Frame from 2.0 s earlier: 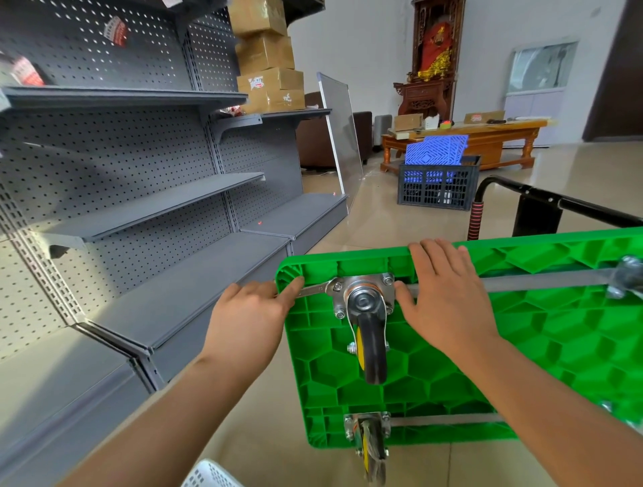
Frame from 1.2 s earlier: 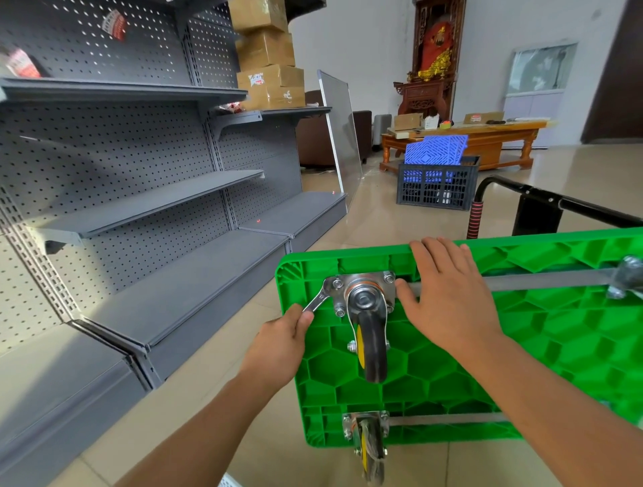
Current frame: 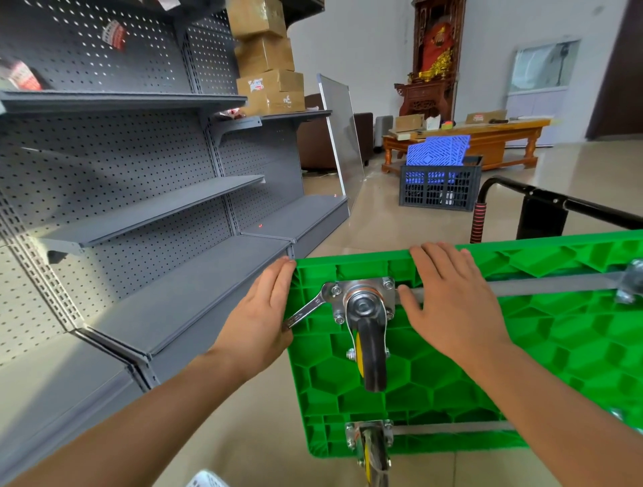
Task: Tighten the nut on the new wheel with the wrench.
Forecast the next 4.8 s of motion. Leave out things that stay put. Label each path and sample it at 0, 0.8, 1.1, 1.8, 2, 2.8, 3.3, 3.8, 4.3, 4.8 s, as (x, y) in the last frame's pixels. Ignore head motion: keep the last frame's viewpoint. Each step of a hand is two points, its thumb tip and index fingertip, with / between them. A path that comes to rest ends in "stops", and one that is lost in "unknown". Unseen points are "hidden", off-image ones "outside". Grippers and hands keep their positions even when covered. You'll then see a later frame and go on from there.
silver open-end wrench: (303, 311) (314, 347) (316, 350) (302, 330) (302, 322) (297, 313) (319, 346) (338, 347) (315, 335) (315, 346)
left hand: (292, 329)/(290, 262) (305, 360)/(293, 379) (308, 361)/(300, 384) (294, 337)/(276, 339) (290, 326)/(274, 326) (284, 317)/(261, 325) (312, 355)/(313, 384) (339, 361)/(350, 386) (301, 338)/(293, 352) (313, 357)/(301, 371)

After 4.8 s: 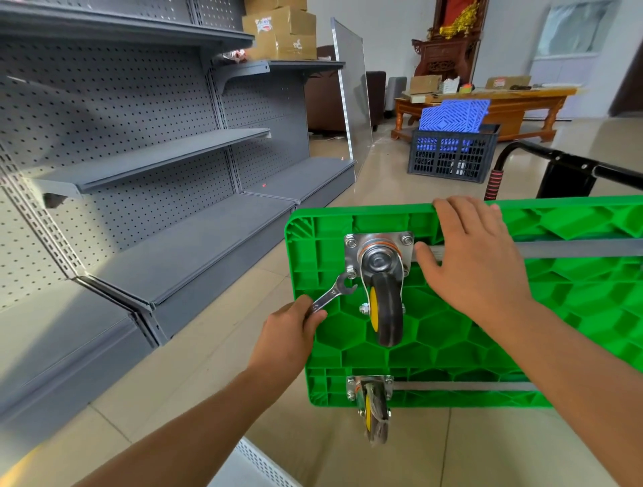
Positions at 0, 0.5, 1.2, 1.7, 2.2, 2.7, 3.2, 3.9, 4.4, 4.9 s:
silver open-end wrench: (325, 299) (338, 295) (350, 297) (347, 303) (341, 301) (323, 298) (338, 298) (333, 290) (324, 296) (319, 294)
left hand: (322, 309)/(310, 322) (337, 300)/(336, 323) (349, 298)/(360, 335) (348, 327)/(340, 333) (343, 322)/(302, 311) (308, 315)/(292, 327) (334, 306)/(329, 332) (330, 296)/(319, 321) (315, 312)/(289, 298) (295, 308)/(285, 311)

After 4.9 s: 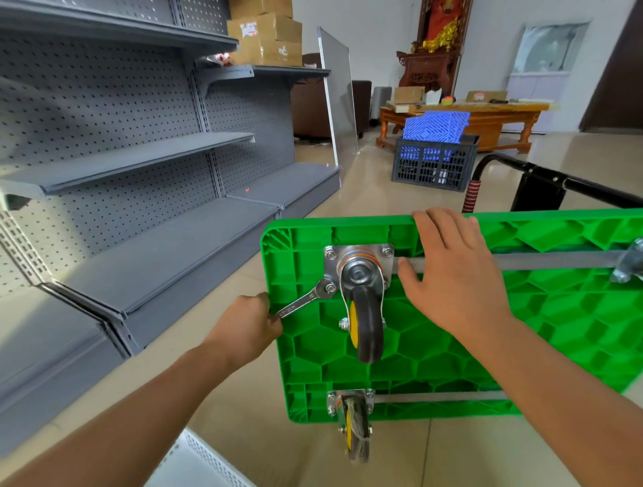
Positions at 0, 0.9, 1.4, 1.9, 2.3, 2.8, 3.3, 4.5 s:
silver open-end wrench: (298, 303) (302, 303) (299, 301) (303, 303) (301, 303) (298, 301) (296, 317) (297, 304)
left hand: (273, 317)/(264, 320) (294, 308)/(275, 334) (280, 317)/(272, 308) (277, 314)/(265, 301) (273, 320)/(269, 311) (264, 315)/(262, 320) (288, 328)/(273, 361) (286, 315)/(263, 324)

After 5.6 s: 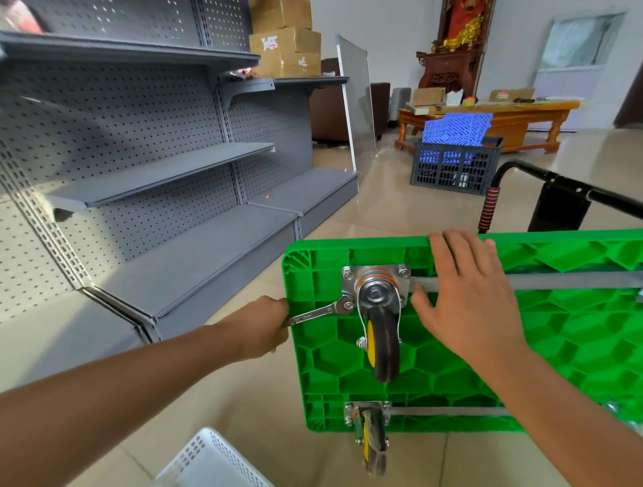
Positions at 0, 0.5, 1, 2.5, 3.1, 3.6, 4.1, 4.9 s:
silver open-end wrench: (313, 314) (319, 322) (318, 303) (325, 286) (315, 292) (314, 289) stops
left hand: (278, 326)/(280, 331) (308, 333)/(294, 350) (312, 314)/(296, 344) (309, 299)/(297, 315) (293, 299)/(290, 307) (293, 292)/(280, 314) (300, 307)/(287, 233) (290, 298)/(286, 236)

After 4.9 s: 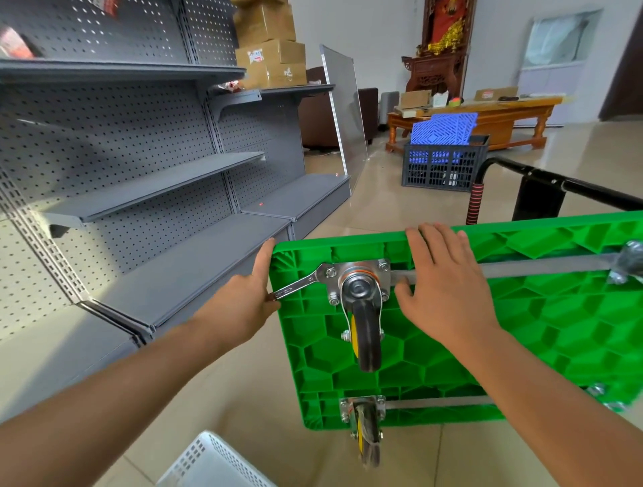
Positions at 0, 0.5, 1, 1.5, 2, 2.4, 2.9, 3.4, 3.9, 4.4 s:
silver open-end wrench: (296, 285) (312, 277) (419, 233) (416, 284) (400, 289) (400, 287) (398, 285) (399, 285) (416, 269) (406, 268)
left hand: (277, 297)/(271, 238) (297, 297)/(291, 306) (398, 264)/(405, 252) (323, 261)/(326, 237) (322, 257)/(326, 237) stops
right hand: (404, 281)/(416, 231) (382, 276)/(386, 286) (413, 236)/(408, 263) (424, 294)/(421, 311) (404, 301)/(398, 315) (403, 294)/(401, 317) (404, 292)/(400, 319) (404, 294)/(409, 323) (424, 267)/(449, 281) (416, 270)/(444, 279)

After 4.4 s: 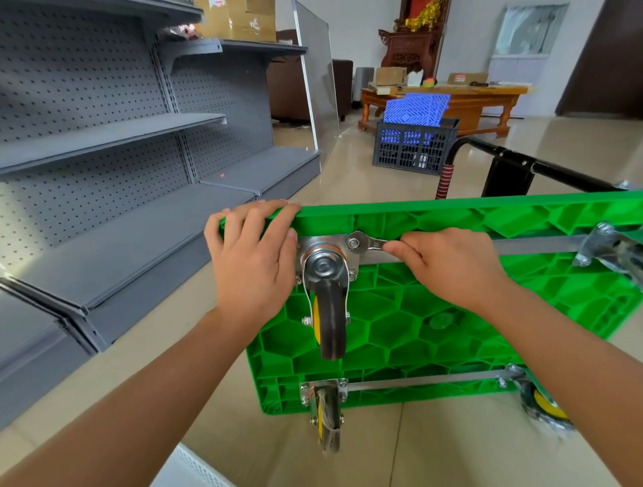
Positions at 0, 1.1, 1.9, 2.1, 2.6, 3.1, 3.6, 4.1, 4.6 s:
silver open-end wrench: (378, 244) (380, 284) (373, 269) stops
right hand: (389, 246)/(418, 258) (391, 282)/(425, 298) (376, 270)/(404, 258) (376, 266)/(413, 257) (375, 259)/(419, 262) (377, 263)/(417, 274) (383, 255)/(398, 252) (378, 262)/(404, 261) (385, 261)/(413, 272)

